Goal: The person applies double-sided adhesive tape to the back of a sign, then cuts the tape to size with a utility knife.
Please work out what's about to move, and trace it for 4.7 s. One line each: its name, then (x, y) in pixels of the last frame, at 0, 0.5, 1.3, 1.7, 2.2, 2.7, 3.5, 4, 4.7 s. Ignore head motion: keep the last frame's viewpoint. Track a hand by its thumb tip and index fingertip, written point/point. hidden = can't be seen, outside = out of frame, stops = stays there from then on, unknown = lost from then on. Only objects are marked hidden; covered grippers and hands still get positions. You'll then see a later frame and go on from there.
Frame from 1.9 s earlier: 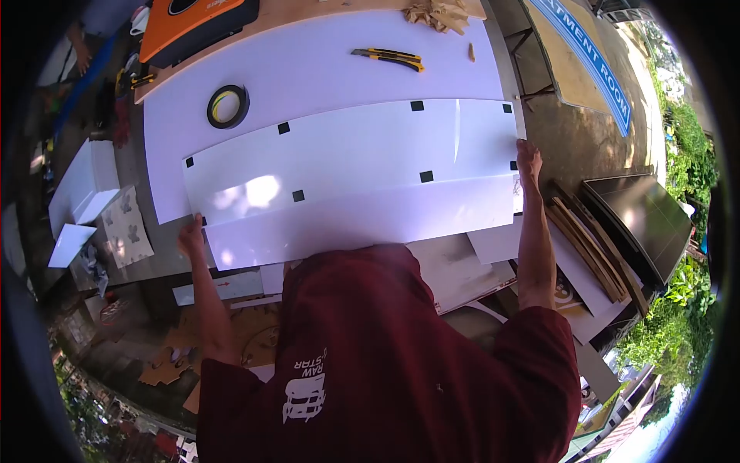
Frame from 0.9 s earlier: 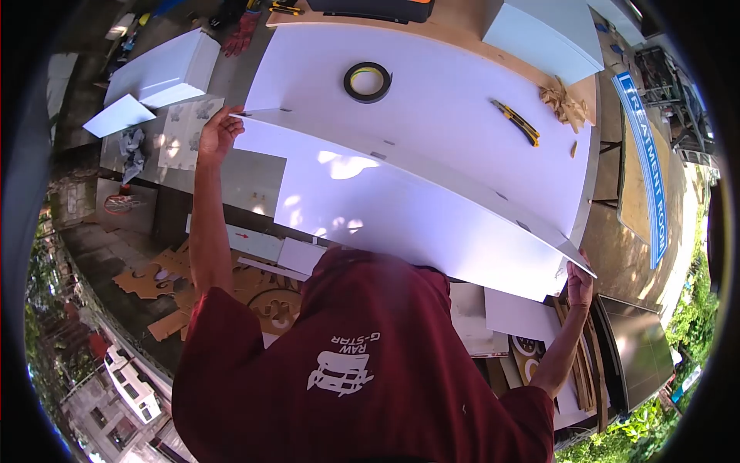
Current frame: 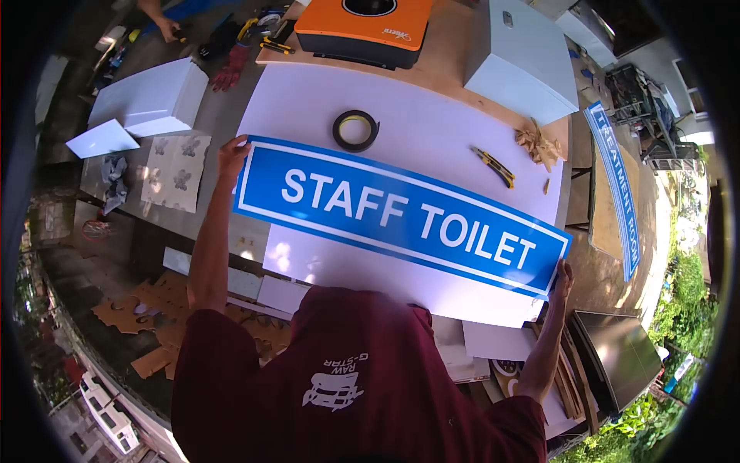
blue STAFF TOILET sign: (405, 212) (420, 205) (533, 154) (527, 156) (544, 147) (553, 120) (556, 68) (547, 68) (547, 68)
left hand: (249, 144)/(247, 139) (278, 83)/(279, 71) (563, 30)/(554, 10) (557, 36)/(545, 14) (529, 175)/(514, 170) (536, 137)/(533, 134) (538, 118)/(533, 124) (429, 227)/(429, 230) (416, 231)/(418, 233)
right hand: (563, 258)/(557, 263) (549, 310)/(541, 306) (535, 330)/(529, 318) (532, 327)/(525, 313) (528, 335)/(523, 319) (526, 303)/(528, 291) (548, 215)/(548, 206) (526, 254)/(513, 240) (553, 221)/(540, 200)

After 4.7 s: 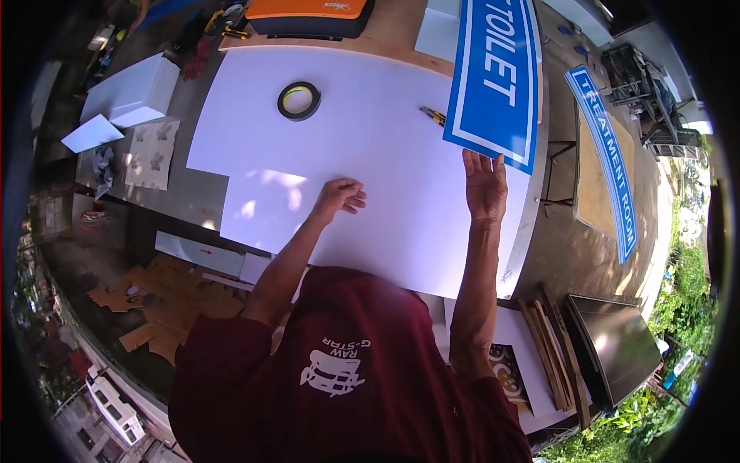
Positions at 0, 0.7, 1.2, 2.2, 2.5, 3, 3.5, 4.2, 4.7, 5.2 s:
blue STAFF TOILET sign: (499, 9) (502, 5) (504, 0) (506, 10) (505, 8) (503, 14) outside (503, 19) (518, 29) (502, 15)
left hand: (357, 184)/(361, 187) (361, 183)/(363, 187) (361, 184)/(362, 188) (392, 153)/(399, 159) (429, 147)/(433, 154) (436, 119)/(449, 127) (456, 91)/(468, 104) (499, 66)/(502, 74) (519, 62)/(518, 58) (517, 120)/(523, 107)
right hand: (502, 157)/(490, 139) (509, 144)/(504, 131) (511, 143)/(504, 128) (525, 150)/(514, 135) (526, 154)/(513, 141) (526, 154)/(516, 137) (529, 154)/(522, 137) (542, 162)/(539, 142) (560, 199)/(557, 176) (558, 240)/(558, 221)

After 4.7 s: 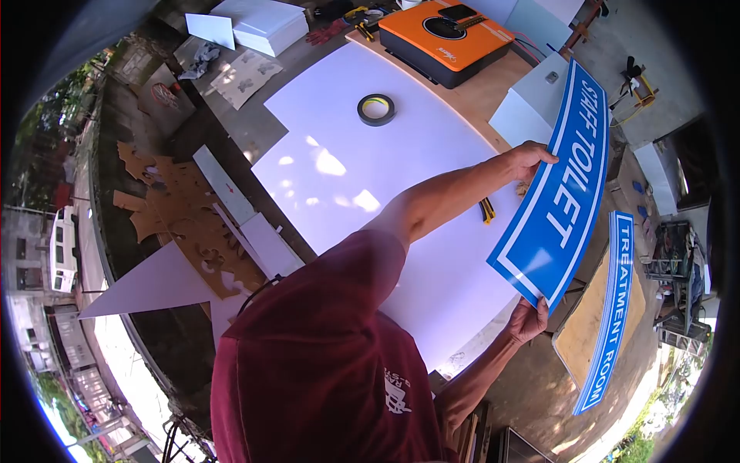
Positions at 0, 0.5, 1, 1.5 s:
blue STAFF TOILET sign: (582, 145) (574, 127) (453, 180) (388, 233)
left hand: (558, 158)/(561, 158) (526, 194)/(538, 187) (432, 259)/(442, 241) (383, 291)/(384, 269)
right hand: (541, 301)/(550, 281) (521, 342)/(531, 325) (497, 359)/(506, 344) (486, 346)/(485, 330)

